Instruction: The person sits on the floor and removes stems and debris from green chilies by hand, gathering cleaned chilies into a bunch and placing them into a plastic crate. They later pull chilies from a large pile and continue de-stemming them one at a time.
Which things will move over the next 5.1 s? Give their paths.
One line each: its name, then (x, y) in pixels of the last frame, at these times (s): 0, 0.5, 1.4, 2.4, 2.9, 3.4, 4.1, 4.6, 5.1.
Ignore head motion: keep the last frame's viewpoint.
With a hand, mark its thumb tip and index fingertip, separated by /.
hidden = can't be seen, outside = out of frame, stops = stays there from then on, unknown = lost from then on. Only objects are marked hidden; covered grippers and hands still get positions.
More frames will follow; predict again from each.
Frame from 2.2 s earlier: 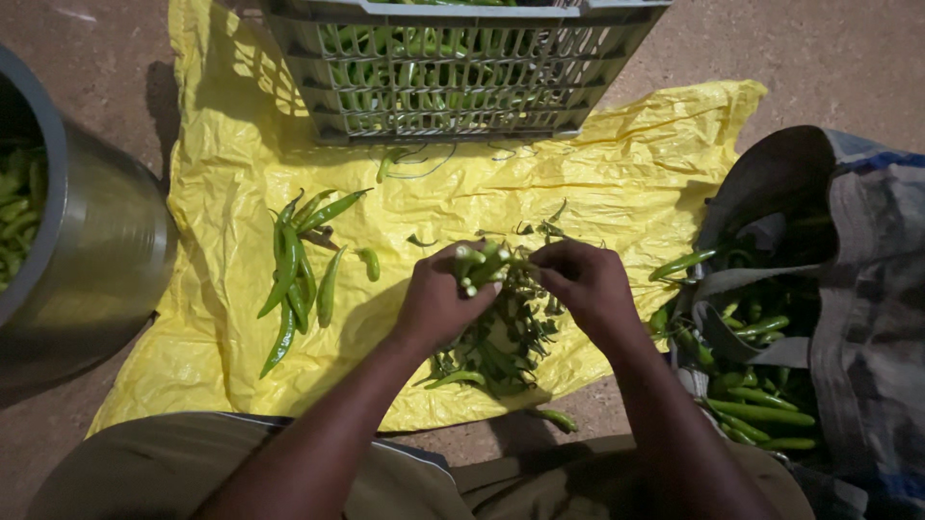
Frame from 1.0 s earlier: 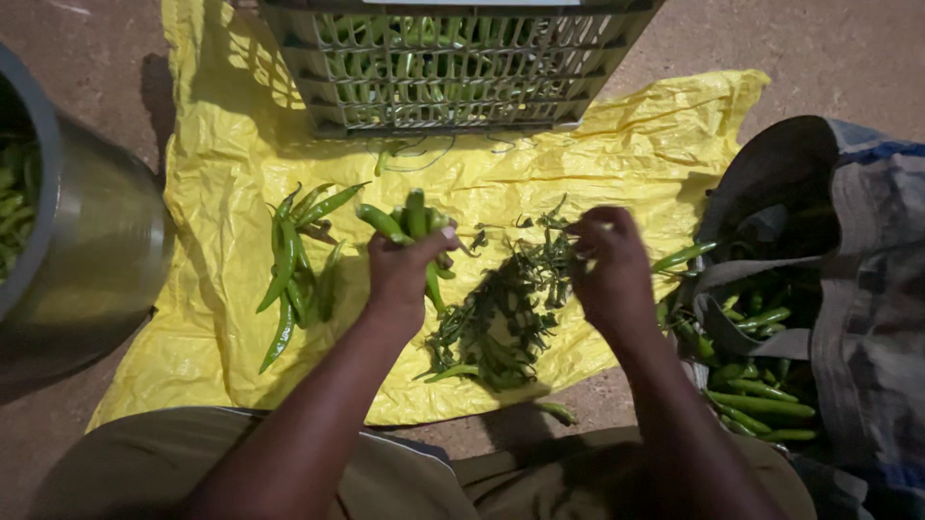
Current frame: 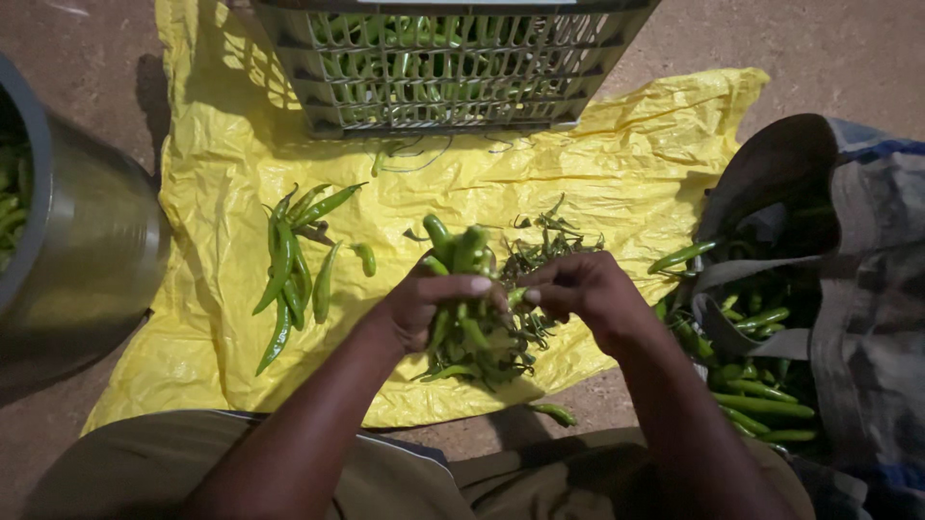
bunch of green chilies: (462, 267) (456, 263) (469, 294) (446, 254) (458, 272) (459, 270) (468, 279) (432, 236) (361, 234)
short curved green chili: (366, 259) (366, 259) (366, 259) (366, 259) (366, 259) (366, 259) (366, 259) (370, 240) (375, 223)
left hand: (482, 286)/(495, 292) (475, 278)/(487, 276) (494, 313)/(507, 295) (472, 258)/(475, 265) (489, 287)/(485, 278) (486, 285)/(480, 277) (499, 297)/(484, 274) (459, 256)/(443, 239) (369, 252)/(351, 232)
right hand: (533, 294)/(523, 286) (534, 259)/(548, 263) (525, 295)/(523, 289) (496, 349)/(490, 344) (526, 283)/(520, 284) (522, 279)/(528, 277) (519, 291)/(518, 282) (526, 253)/(544, 265) (514, 275)/(532, 270)

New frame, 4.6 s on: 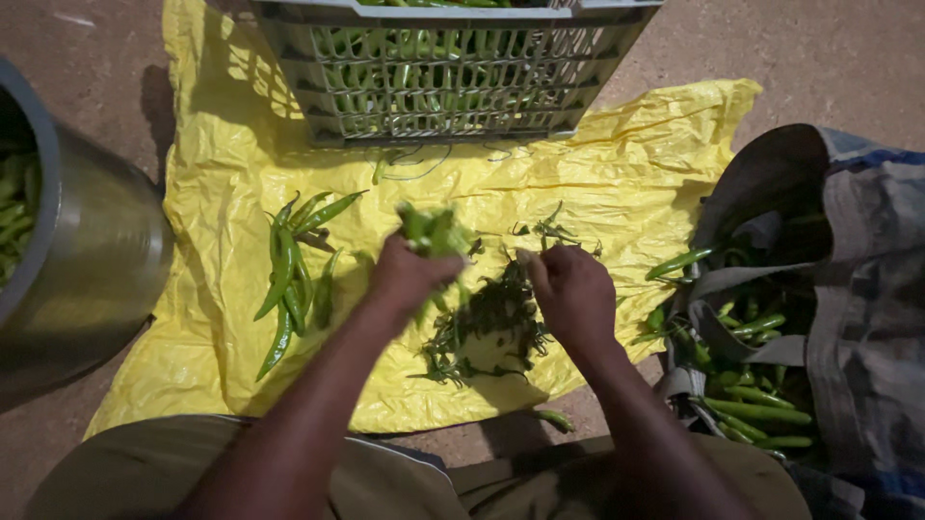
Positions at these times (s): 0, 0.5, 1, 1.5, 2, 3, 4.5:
bunch of green chilies: (431, 243) (361, 241) (350, 204) outside hidden hidden hidden
left hand: (457, 262)/(442, 245) (369, 259)/(351, 239) (382, 229)/(360, 205) outside outside/(436, 6) outside (482, 329)/(477, 318)
right hand: (524, 260)/(542, 271) (511, 281)/(530, 276) (519, 282)/(534, 279) (519, 281)/(533, 279) (520, 282)/(533, 281) (597, 255)/(606, 253) (495, 319)/(492, 309)

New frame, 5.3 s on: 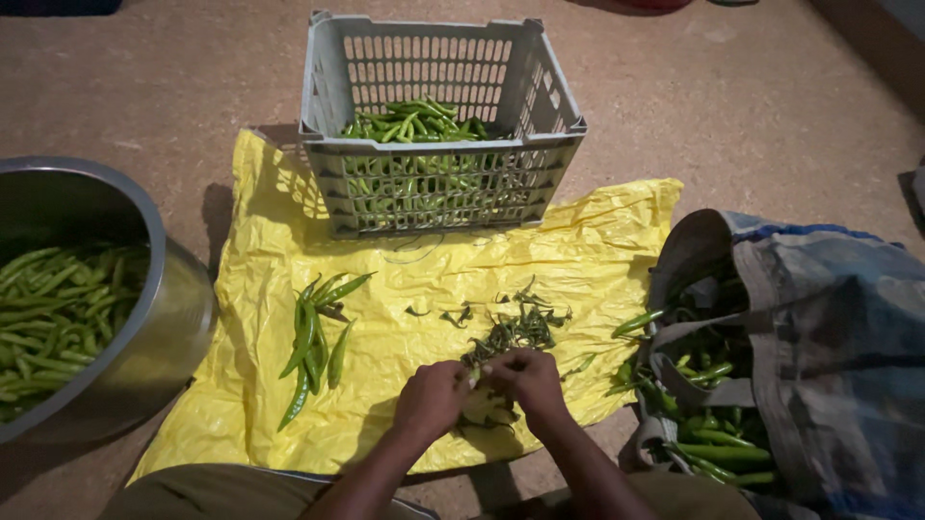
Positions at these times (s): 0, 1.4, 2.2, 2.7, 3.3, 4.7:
gray and blue woven bag: (788, 361) (788, 361) (788, 361) (858, 368) (869, 405) (712, 321)
large heap of green chilies: (705, 404) (705, 404) (705, 404) (746, 386) (763, 393) hidden
left hand: (469, 382)/(464, 380) (447, 388)/(432, 357) (461, 376)/(450, 352) (459, 371)/(444, 347) (461, 372)/(448, 348) (595, 461)/(581, 395)
right hand: (476, 359)/(477, 364) (552, 326)/(558, 329) (617, 341)/(638, 313) (865, 326)/outside (879, 332)/outside (748, 256)/(830, 248)

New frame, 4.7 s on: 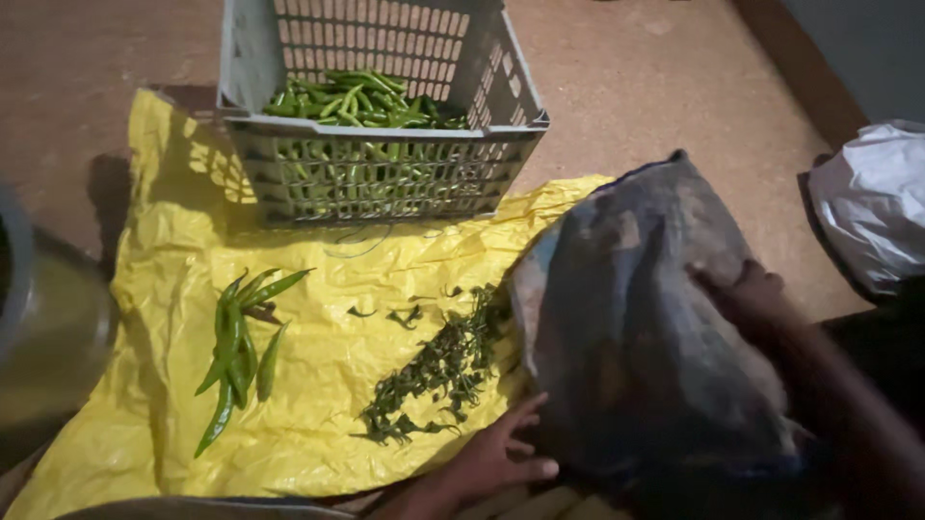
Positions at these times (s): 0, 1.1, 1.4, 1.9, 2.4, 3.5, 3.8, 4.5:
gray and blue woven bag: (658, 325) (737, 329) (757, 323) (772, 289) outside outside outside outside
large heap of green chilies: hidden (567, 330) (549, 333) (518, 339) (591, 323) (597, 336) stops
left hand: (548, 470)/(532, 398) (740, 414)/(683, 376) (634, 410)/(591, 387) (652, 366)/(603, 352) (661, 385)/(608, 372) (427, 412)/(443, 425) (467, 420)/(486, 435) (533, 459)/(522, 442)
right hand: (694, 264)/(762, 257) (848, 310)/(843, 327) (774, 286)/(787, 297) (681, 265)/(702, 272) (663, 316)/(676, 320) (747, 400)/(739, 405) (878, 501)/outside outside

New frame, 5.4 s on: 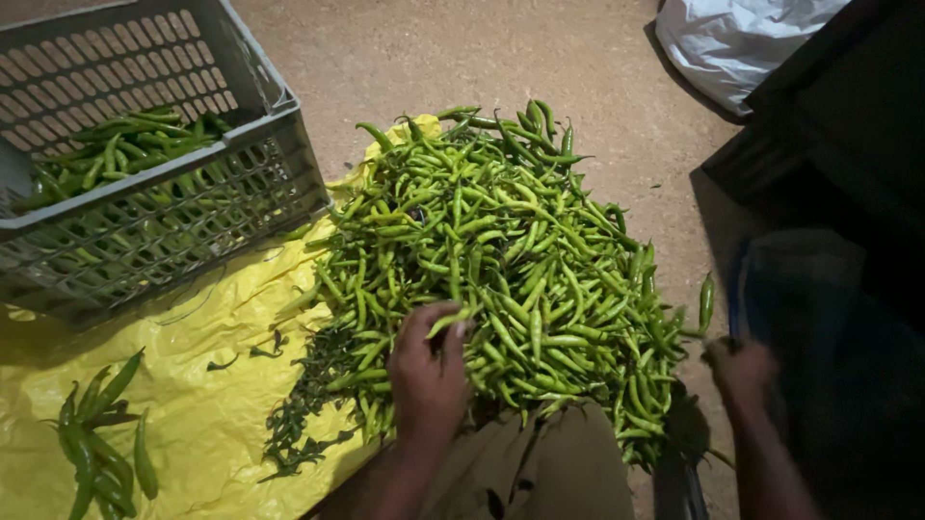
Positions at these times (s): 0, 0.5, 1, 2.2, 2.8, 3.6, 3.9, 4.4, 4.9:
plump green chili: (707, 302) (707, 302) (661, 229) (554, 236) hidden hidden hidden hidden hidden
thick green chili: hidden hidden hidden hidden hidden (306, 394) (315, 388) (30, 206) hidden
left hand: (464, 323)/(454, 299) (440, 421)/(402, 341) (347, 436)/(303, 385) (367, 444)/(336, 389) (346, 448)/(312, 392) (307, 416)/(303, 396) (312, 407)/(307, 396) (59, 264)/(53, 228) (252, 409)/(260, 394)
right hand: (699, 329)/(703, 339) (684, 278)/(692, 273) (693, 258)/(691, 245) (621, 334)/(658, 285) (541, 240)/(551, 206) (330, 352)/(323, 360) (325, 364)/(328, 356) (329, 374)/(333, 352) (337, 381)/(329, 364)

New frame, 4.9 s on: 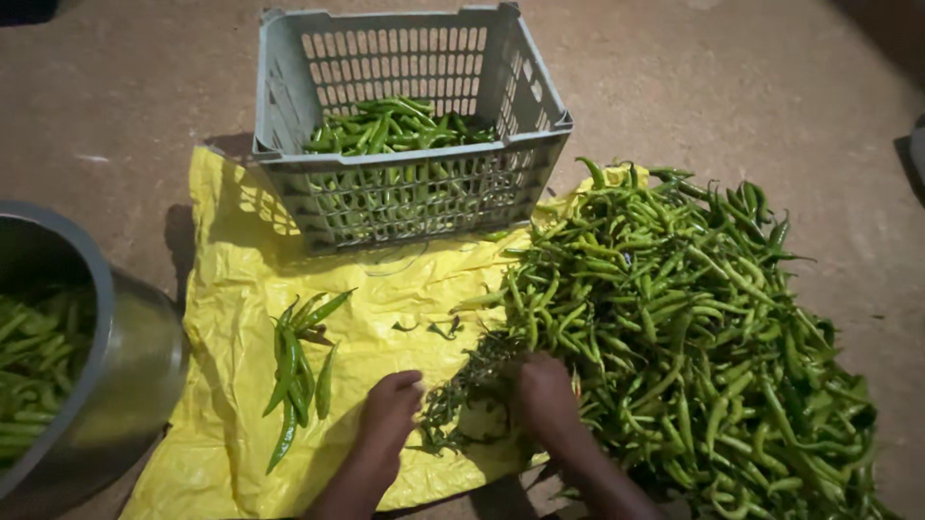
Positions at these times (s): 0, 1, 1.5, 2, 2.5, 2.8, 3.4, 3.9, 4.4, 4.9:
small bunch of green chilies: hidden (484, 377) (466, 375) (466, 386) (462, 387) (466, 397) (437, 379) (469, 388) (464, 371) (444, 366)
left hand: (430, 379)/(433, 367) (484, 393)/(473, 381) (476, 392)/(475, 382) (482, 394)/(483, 382) (475, 376)/(479, 368) (484, 389)/(488, 398) (461, 364)/(459, 373) (482, 397)/(478, 376) (469, 379)/(463, 379) (462, 368)/(464, 365)
right hand: (502, 385)/(500, 366) (506, 360)/(496, 355) (516, 344)/(512, 353) (499, 374)/(503, 369) (497, 365)/(489, 367) (499, 367)/(503, 378) (503, 385)/(498, 372) (497, 369)/(497, 369) (516, 347)/(526, 351) (489, 374)/(486, 358)

